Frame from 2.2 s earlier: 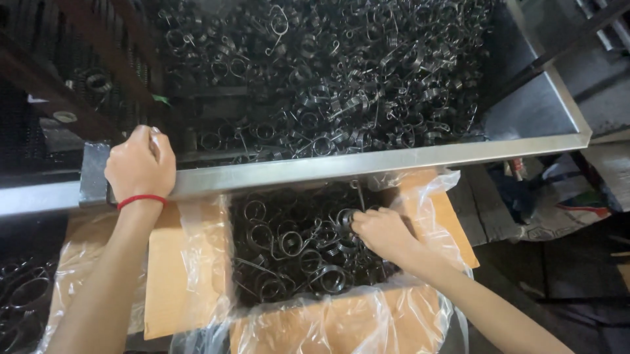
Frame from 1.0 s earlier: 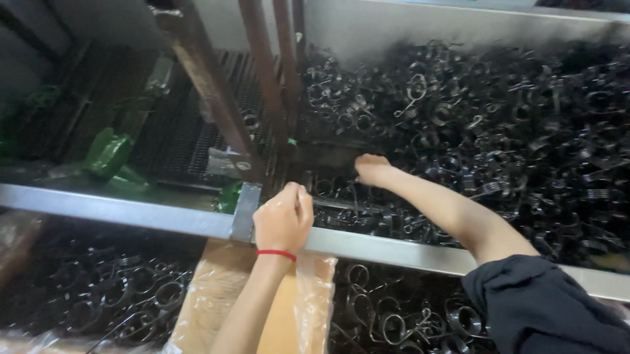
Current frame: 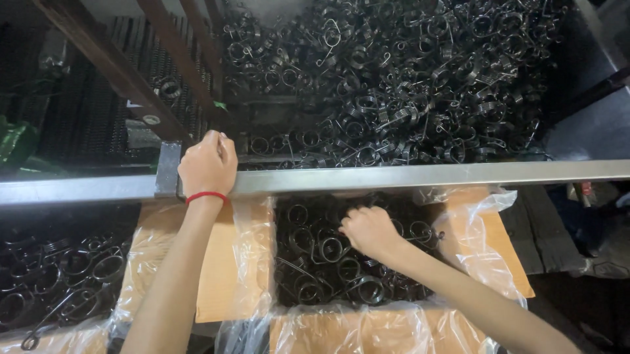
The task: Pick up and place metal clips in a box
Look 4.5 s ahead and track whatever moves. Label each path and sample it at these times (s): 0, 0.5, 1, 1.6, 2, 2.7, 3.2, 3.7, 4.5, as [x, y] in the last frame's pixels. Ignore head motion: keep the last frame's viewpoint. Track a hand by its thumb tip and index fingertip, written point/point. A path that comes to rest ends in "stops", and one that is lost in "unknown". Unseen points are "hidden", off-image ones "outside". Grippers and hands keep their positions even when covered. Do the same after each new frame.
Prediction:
black coiled spring clip: hidden hidden hidden hidden [290, 67] [306, 127] [322, 187] [345, 259] hidden
left hand: [224, 138]/[221, 154] [228, 140]/[227, 154] [215, 144]/[216, 159] [210, 145]/[214, 162] [213, 148]/[216, 165] [214, 145]/[219, 157] [224, 142]/[223, 157] [231, 140]/[228, 152] [200, 148]/[206, 164]
right hand: [344, 234]/[351, 234] [337, 232]/[336, 224] [310, 139]/[312, 134] [290, 138]/[291, 142] [294, 77]/[302, 78] [257, 139]/[259, 138] [335, 182]/[344, 184] [351, 272]/[356, 269] [285, 111]/[287, 115]

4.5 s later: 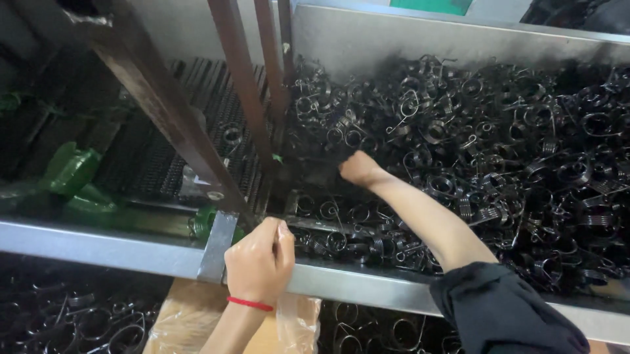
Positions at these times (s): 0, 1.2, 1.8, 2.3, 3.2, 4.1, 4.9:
black coiled spring clip: hidden hidden hidden hidden [454, 179] [470, 196] [575, 203]
left hand: [278, 228]/[280, 245] [293, 216]/[286, 226] [288, 216]/[283, 232] [281, 211]/[277, 228] [283, 208]/[277, 217] stops
right hand: [348, 173]/[348, 175] [367, 323]/[360, 320] [403, 187]/[397, 182] [400, 200]/[388, 178] [466, 188]/[448, 171] [479, 203]/[467, 199] [550, 195]/[546, 190]

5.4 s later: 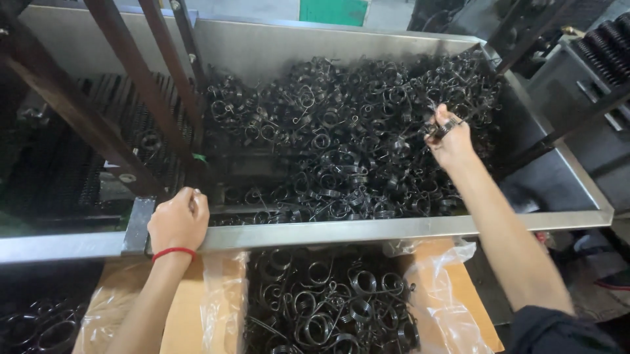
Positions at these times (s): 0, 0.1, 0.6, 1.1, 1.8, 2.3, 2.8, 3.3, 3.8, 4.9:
black coiled spring clip: [443, 128] [466, 117] [433, 105] [401, 93] [438, 129] [408, 164] [405, 224] [414, 286] [384, 278] [368, 294]
black coiled spring clip: hidden hidden hidden hidden [415, 139] [390, 187] [371, 225] [380, 276] [353, 274] [340, 290]
left hand: [198, 198]/[198, 206] [195, 200]/[196, 205] [190, 199]/[190, 216] [195, 203]/[194, 211] [196, 202]/[195, 212] [199, 200]/[198, 211] [201, 197]/[199, 208] [202, 194]/[200, 203] [209, 193]/[210, 195] [325, 292]/[330, 300]
right hand: [447, 102]/[444, 115] [456, 93]/[456, 104] [495, 23]/[479, 30] [398, 89]/[393, 93] [435, 123]/[434, 125] [402, 168]/[402, 175] [403, 211]/[392, 220] [414, 279]/[402, 281] [383, 265]/[373, 275] [384, 301]/[362, 294]

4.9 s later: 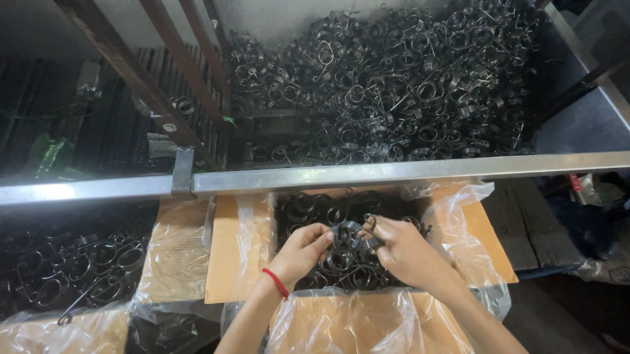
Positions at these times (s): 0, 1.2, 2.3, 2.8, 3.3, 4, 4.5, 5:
black coiled spring clip: [372, 237] [367, 245] [359, 239] [389, 245] [364, 209] hidden hidden hidden
black coiled spring clip: [345, 234] [342, 228] [323, 224] [282, 200] [284, 192] hidden hidden hidden
left hand: [331, 236]/[336, 244] [320, 215]/[328, 233] [321, 227]/[318, 231] [285, 202]/[289, 215] [301, 200]/[287, 188] [335, 226]/[320, 205] [255, 139]/[244, 137] [256, 142]/[247, 152]
right hand: [387, 243]/[366, 238] [376, 246]/[361, 239] [347, 223]/[340, 227] [371, 232]/[365, 238] [361, 207]/[359, 203] [343, 207]/[345, 192] [332, 143]/[333, 140] [330, 102]/[336, 113]

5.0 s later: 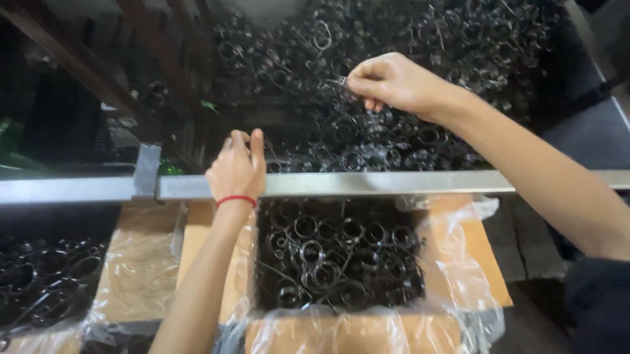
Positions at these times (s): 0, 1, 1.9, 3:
black coiled spring clip: [340, 87] [392, 193] hidden hidden
left hand: [258, 133]/[245, 142] [263, 132]/[253, 152] [262, 135]/[252, 156] [265, 137]/[256, 159]
right hand: [348, 93]/[353, 106] [374, 183]/[370, 180] [435, 79]/[435, 52] [371, 108]/[378, 81]

